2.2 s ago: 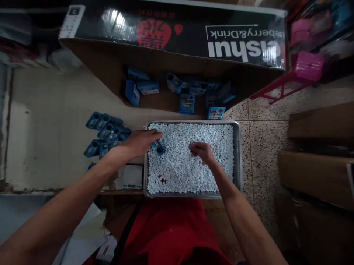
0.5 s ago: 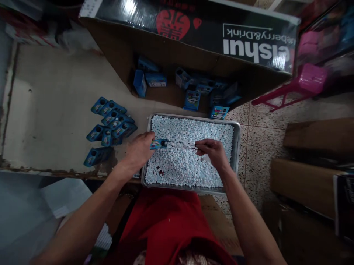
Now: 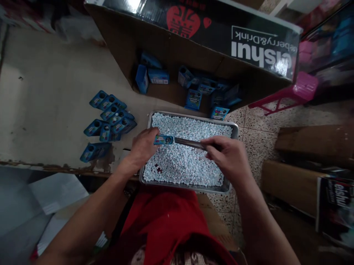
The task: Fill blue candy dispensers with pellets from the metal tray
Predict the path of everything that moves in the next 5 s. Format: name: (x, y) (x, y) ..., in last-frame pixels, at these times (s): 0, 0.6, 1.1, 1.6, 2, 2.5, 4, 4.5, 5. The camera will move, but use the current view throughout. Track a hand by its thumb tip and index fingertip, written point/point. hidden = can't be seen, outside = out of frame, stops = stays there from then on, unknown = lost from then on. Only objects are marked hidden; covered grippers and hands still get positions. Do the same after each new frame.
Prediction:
narrow metal scoop: (191, 144) (182, 152) (185, 150) (210, 150) (199, 144) (186, 151) (194, 159) (198, 142) (206, 148)
blue candy dispenser: (164, 140) (153, 146) (161, 149) (161, 150) (165, 151) (163, 148) (131, 130) stops
blue candy dispenser: (194, 99) (194, 99) (194, 99) (194, 99) (194, 99) (194, 99) (193, 103) (168, 137) (168, 140)
left hand: (157, 142)/(158, 138) (150, 150)/(147, 144) (159, 152)/(159, 147) (164, 155)/(160, 145) (167, 156)/(162, 146) (165, 153)/(162, 144) (199, 104)/(195, 95) (162, 138)/(166, 134) (168, 145)/(166, 137)
right hand: (209, 148)/(202, 145) (194, 151)/(192, 151) (202, 150)/(195, 148) (224, 152)/(222, 149) (202, 144)/(203, 144) (195, 152)/(190, 151) (203, 160)/(203, 161) (215, 144)/(214, 142) (225, 154)/(219, 150)

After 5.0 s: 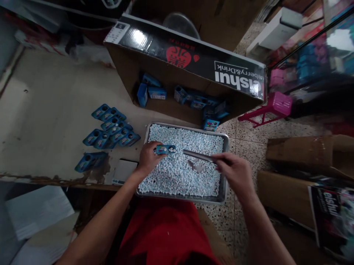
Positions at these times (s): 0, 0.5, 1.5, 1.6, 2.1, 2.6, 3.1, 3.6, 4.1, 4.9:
narrow metal scoop: (199, 155) (181, 154) (208, 153) (204, 152) (178, 152) (174, 151) (196, 163) (180, 159) (185, 157) (201, 153)
blue candy dispenser: (165, 149) (151, 155) (152, 156) (152, 159) (151, 159) (156, 155) (150, 158) (153, 160) (156, 160) (147, 163)
left hand: (165, 154)/(162, 146) (148, 158)/(148, 153) (154, 161)/(151, 153) (156, 164)/(151, 155) (149, 164)/(147, 159) (154, 156)/(153, 154) (153, 162)/(149, 154) (150, 164)/(150, 157) (156, 165)/(153, 157) (149, 168)/(144, 160)
right hand: (216, 160)/(211, 157) (180, 153)/(179, 154) (219, 155)/(218, 154) (211, 153)/(211, 153) (190, 153)/(190, 151) (182, 149)/(175, 150) (202, 162)/(202, 163) (194, 158)/(193, 157) (198, 158)/(191, 156) (171, 154)/(169, 149)

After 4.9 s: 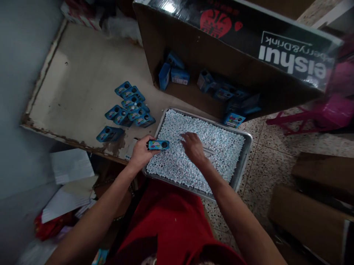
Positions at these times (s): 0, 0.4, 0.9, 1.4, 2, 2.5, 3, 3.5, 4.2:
blue candy dispenser: (158, 145) (167, 149) (181, 148) (176, 144) (154, 99) (158, 102) (152, 101) stops
blue candy dispenser: (234, 119) (234, 119) (234, 119) (234, 119) (234, 119) (228, 117) (209, 116) (163, 132) (179, 143)
left hand: (159, 151)/(156, 143) (166, 155)/(164, 146) (179, 154)/(182, 145) (174, 147)/(176, 139) (156, 102)/(154, 93) (162, 108)/(163, 96) (208, 124)/(208, 116) (166, 135)/(160, 128) (175, 148)/(179, 139)
right hand: (183, 143)/(182, 137) (194, 139)/(192, 145) (208, 141)/(201, 147) unknown

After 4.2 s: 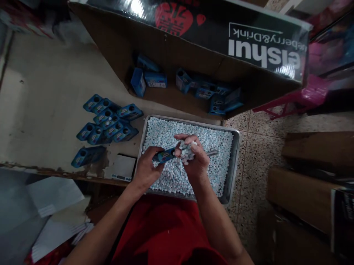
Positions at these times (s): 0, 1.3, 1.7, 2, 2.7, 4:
blue candy dispenser: (165, 155) (159, 154) (158, 156) (165, 161) (165, 157) (163, 161)
left hand: (162, 161)/(164, 151) (160, 160)/(157, 151) (157, 162)/(153, 153) (165, 166)/(164, 157) (165, 162)/(165, 154) (164, 166)/(161, 158)
right hand: (192, 146)/(186, 145) (175, 176)/(174, 165) (176, 150)/(178, 145) (189, 153)/(187, 155) (199, 155)/(180, 161) (188, 153)/(184, 159)

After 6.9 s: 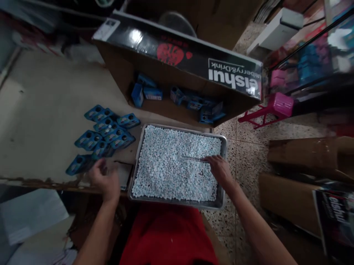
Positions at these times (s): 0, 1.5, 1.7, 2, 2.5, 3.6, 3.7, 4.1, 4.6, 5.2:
narrow metal scoop: (196, 159) (178, 154) (173, 152) (165, 152) (188, 155) (197, 165) (194, 163) (180, 156) (183, 152) (181, 150)
blue candy dispenser: (153, 93) (152, 152) (154, 153) (155, 155) (147, 154) (152, 157) (147, 158) (148, 160) (159, 155) (150, 159)
right hand: (212, 162)/(205, 160) (192, 156)/(193, 156) (182, 152)/(180, 151) (173, 151)/(172, 151) (191, 156)/(192, 157) (210, 164)/(211, 164) unknown

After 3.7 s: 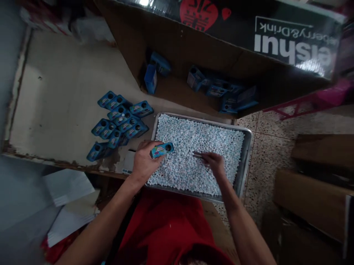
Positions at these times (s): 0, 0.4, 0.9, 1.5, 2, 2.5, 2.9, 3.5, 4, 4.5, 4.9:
narrow metal scoop: (211, 158) (197, 150) (205, 149) (198, 142) (203, 149) (231, 158) (206, 165) (196, 155) (205, 141) (183, 145) (242, 152)
blue candy dispenser: (162, 150) (162, 151) (174, 147) (165, 151) (175, 150) (143, 150) (137, 139) stops
blue candy dispenser: (150, 79) (150, 79) (150, 79) (150, 79) (150, 79) (150, 79) (150, 79) (153, 86) (166, 137) (173, 144) (176, 148)
left hand: (164, 155)/(165, 145) (159, 156)/(164, 147) (177, 151)/(178, 142) (170, 157)/(167, 148) (176, 155)/(177, 146) (147, 152)/(142, 146) (138, 142)/(124, 136) (155, 87)/(151, 71) (169, 143)/(166, 133) (180, 155)/(175, 137) (174, 157)/(184, 149)

